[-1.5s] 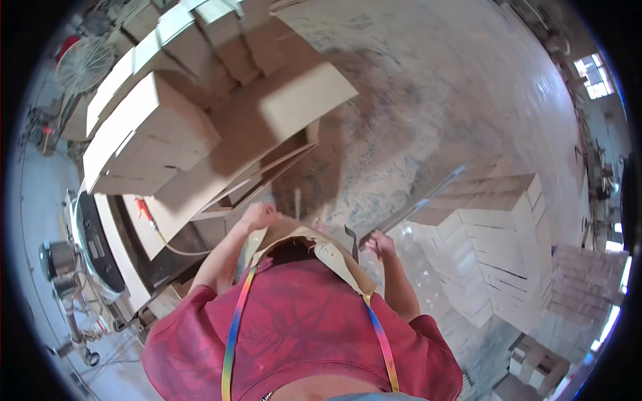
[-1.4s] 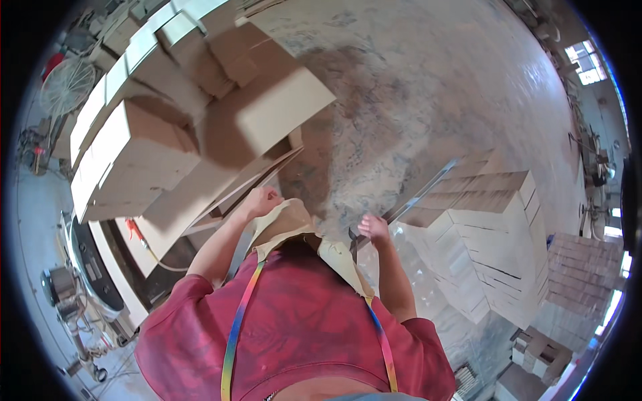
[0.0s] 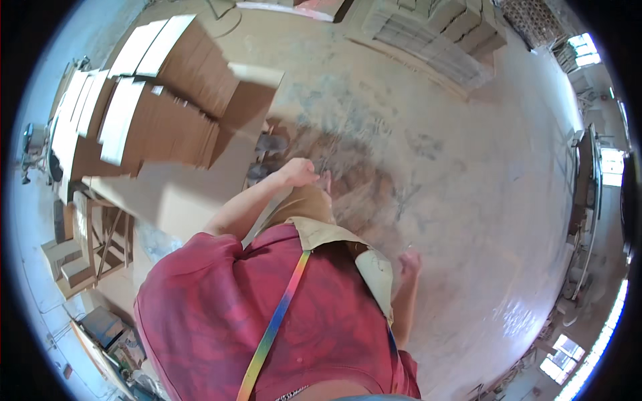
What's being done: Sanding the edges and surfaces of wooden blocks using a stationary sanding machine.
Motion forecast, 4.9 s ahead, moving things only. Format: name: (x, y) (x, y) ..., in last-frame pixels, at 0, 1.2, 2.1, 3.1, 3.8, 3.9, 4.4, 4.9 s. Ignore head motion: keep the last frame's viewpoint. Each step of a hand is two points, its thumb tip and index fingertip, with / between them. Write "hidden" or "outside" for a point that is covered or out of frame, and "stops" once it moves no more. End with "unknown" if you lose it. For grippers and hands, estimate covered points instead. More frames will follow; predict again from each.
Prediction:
stack of thin wooden boards: hidden (127, 113) (127, 113) (134, 99) (121, 109) stops
thin wooden board: hidden hidden hidden (88, 90) (88, 90) (88, 90) (114, 121) hidden
left hand: (317, 180)/(310, 175) (300, 134)/(292, 140) (212, 185)/(234, 179) (241, 147)/(245, 155) (184, 165)/(188, 179) (178, 167)/(183, 179) (167, 157)/(171, 172) (169, 156)/(171, 174)
right hand: (411, 256)/(410, 251) (372, 59)/(372, 61) (206, 108)/(216, 106) (220, 137)/(233, 138) (173, 132)/(167, 143) (169, 128)/(159, 142) (157, 130)/(146, 137) (172, 120)/(157, 139)

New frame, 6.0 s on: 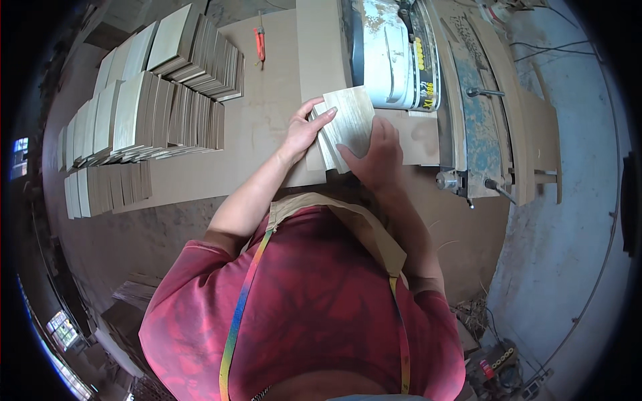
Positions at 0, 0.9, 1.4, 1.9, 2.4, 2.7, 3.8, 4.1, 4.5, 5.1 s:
stack of thin wooden boards: (342, 127) (346, 135) (342, 134) (345, 137) (344, 135) (338, 135) (339, 136) (347, 136) (342, 130) (336, 141)
thin wooden board: (354, 119) (423, 126) hidden hidden hidden hidden hidden hidden hidden hidden
thin wooden board: hidden hidden (419, 148) (426, 124) hidden hidden hidden hidden hidden hidden
thin wooden board: hidden hidden hidden hidden (420, 149) (419, 124) hidden hidden hidden hidden
thin wooden board: hidden hidden hidden hidden hidden hidden hidden hidden (368, 132) (417, 127)
left hand: (330, 115)/(325, 101) (328, 120)/(323, 105) (326, 120)/(324, 104) (330, 126)/(327, 110) (326, 126)/(326, 109) (320, 123)/(319, 108) (324, 126)/(323, 108) (334, 126)/(330, 110) (344, 128)/(340, 106) (324, 129)/(320, 110)
right hand: (347, 147)/(372, 122) (391, 132)/(408, 117) (404, 163)/(424, 152) (378, 138)/(393, 121) (408, 165)/(425, 155) (409, 141)/(420, 135) (408, 141)/(423, 133) (375, 134)/(392, 116) (357, 157)/(376, 134) (405, 141)/(418, 131)

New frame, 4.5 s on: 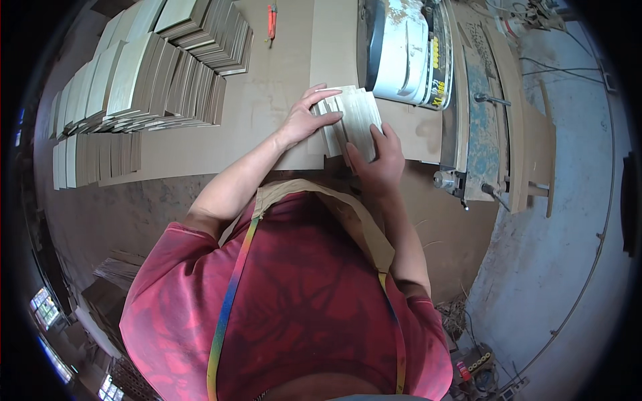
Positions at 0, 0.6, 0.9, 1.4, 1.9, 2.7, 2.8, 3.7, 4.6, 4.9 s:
stack of thin wooden boards: (336, 120) (329, 130) (337, 125) (332, 125) (323, 131) (340, 135) (339, 132) (344, 124) stops
thin wooden board: (363, 124) (412, 125) (420, 117) hidden hidden hidden hidden hidden hidden hidden
thin wooden board: hidden hidden hidden (347, 122) (347, 123) (424, 119) (424, 119) hidden hidden hidden
thin wooden board: hidden hidden hidden hidden hidden hidden (359, 129) (420, 112) hidden hidden
left hand: (339, 118)/(338, 96) (319, 117)/(316, 97) (331, 110)/(325, 97) (312, 91)/(328, 95) (309, 104)/(320, 98) (332, 118)/(327, 108) (341, 117)/(336, 108) (338, 109)/(331, 99) (336, 113)/(329, 99) (343, 114)/(334, 98)
right hand: (348, 148)/(371, 127) (398, 138)/(412, 130) (352, 135)/(372, 116) (338, 149)/(354, 124) (343, 159)/(357, 136) (364, 143)/(381, 126) (352, 156)/(372, 136) (350, 134)/(372, 116) (382, 122)/(397, 109) (363, 161)/(387, 140)

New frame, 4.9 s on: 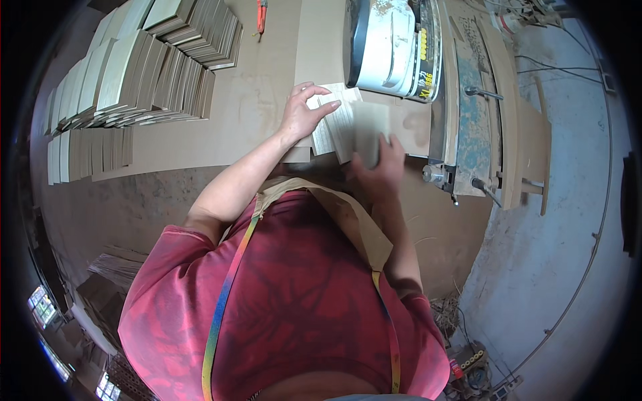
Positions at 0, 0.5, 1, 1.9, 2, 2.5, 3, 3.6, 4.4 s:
stack of thin wooden boards: (335, 120) (333, 119) (327, 109) (330, 113) (328, 115) (324, 118) (325, 117) (320, 119) (330, 121)
thin wooden board: (371, 131) (410, 112) hidden hidden hidden hidden hidden hidden hidden
thin wooden board: hidden hidden (334, 106) (414, 107) (414, 107) hidden hidden hidden hidden
thin wooden board: hidden hidden hidden hidden (341, 109) (400, 132) (409, 110) hidden hidden
thin wooden board: hidden hidden hidden hidden hidden hidden hidden (342, 116) (411, 110)
left hand: (335, 109)/(327, 93) (326, 114)/(317, 92) (318, 88)/(322, 79) (320, 101)/(315, 86) (323, 98)/(318, 84) (310, 106)/(314, 87) (314, 104)/(313, 86) (306, 91)/(316, 87) (321, 108)/(313, 92)
right hand: (355, 156)/(379, 136) (392, 115)/(408, 107) (318, 133)/(346, 106) (343, 124)/(363, 106) (324, 137)/(346, 114) (380, 151)/(400, 135) (348, 122)/(364, 107) (335, 144)/(354, 120) (331, 140)/(353, 120)

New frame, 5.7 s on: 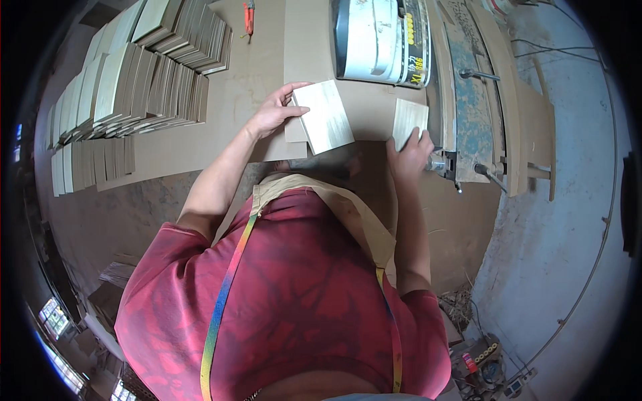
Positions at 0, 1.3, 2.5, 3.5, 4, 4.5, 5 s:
thin wooden board: hidden hidden hidden (409, 125) (410, 98) hidden hidden
thin wooden board: hidden hidden hidden hidden hidden (333, 112) (409, 110)
left hand: (309, 105)/(310, 86) (304, 111)/(305, 92) (316, 102)/(311, 94) (309, 115)/(313, 91) (318, 109)/(316, 91) (305, 84)/(317, 86) (304, 113)/(310, 94)
right hand: (391, 140)/(411, 129) (389, 136)/(407, 123) (369, 151)/(394, 131) (390, 142)/(409, 130) (334, 127)/(350, 105) (323, 138)/(339, 115) (393, 126)/(409, 116)

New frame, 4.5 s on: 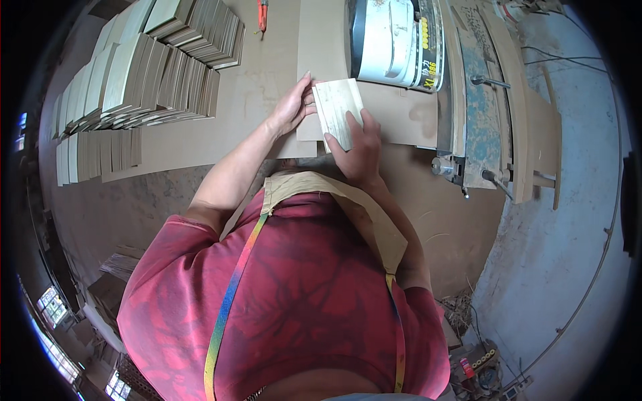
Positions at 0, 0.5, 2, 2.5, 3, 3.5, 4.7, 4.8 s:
stack of thin wooden boards: (334, 114) (332, 118) (336, 123) (337, 121) (340, 125) stops
thin wooden board: (342, 111) (417, 112) hidden hidden hidden hidden hidden hidden
thin wooden board: hidden hidden (364, 126) (417, 107) hidden hidden hidden hidden
thin wooden board: hidden hidden hidden hidden (387, 136) (417, 107) hidden hidden
thin wooden board: hidden hidden hidden hidden hidden hidden (356, 122) (375, 127)
left hand: (315, 83)/(326, 85) (313, 112)/(319, 93) (334, 105)/(330, 98) (324, 106)/(320, 98) (327, 110)/(327, 97) (325, 110)/(324, 98) (327, 105)/(322, 101) (323, 105)/(320, 100)
right hand: (330, 137)/(348, 114) (401, 128)/(416, 118) (358, 146)/(375, 129) (397, 108)/(412, 99) (373, 154)/(392, 135) (397, 110)/(410, 100) (347, 144)/(363, 123) (365, 149)/(380, 129)

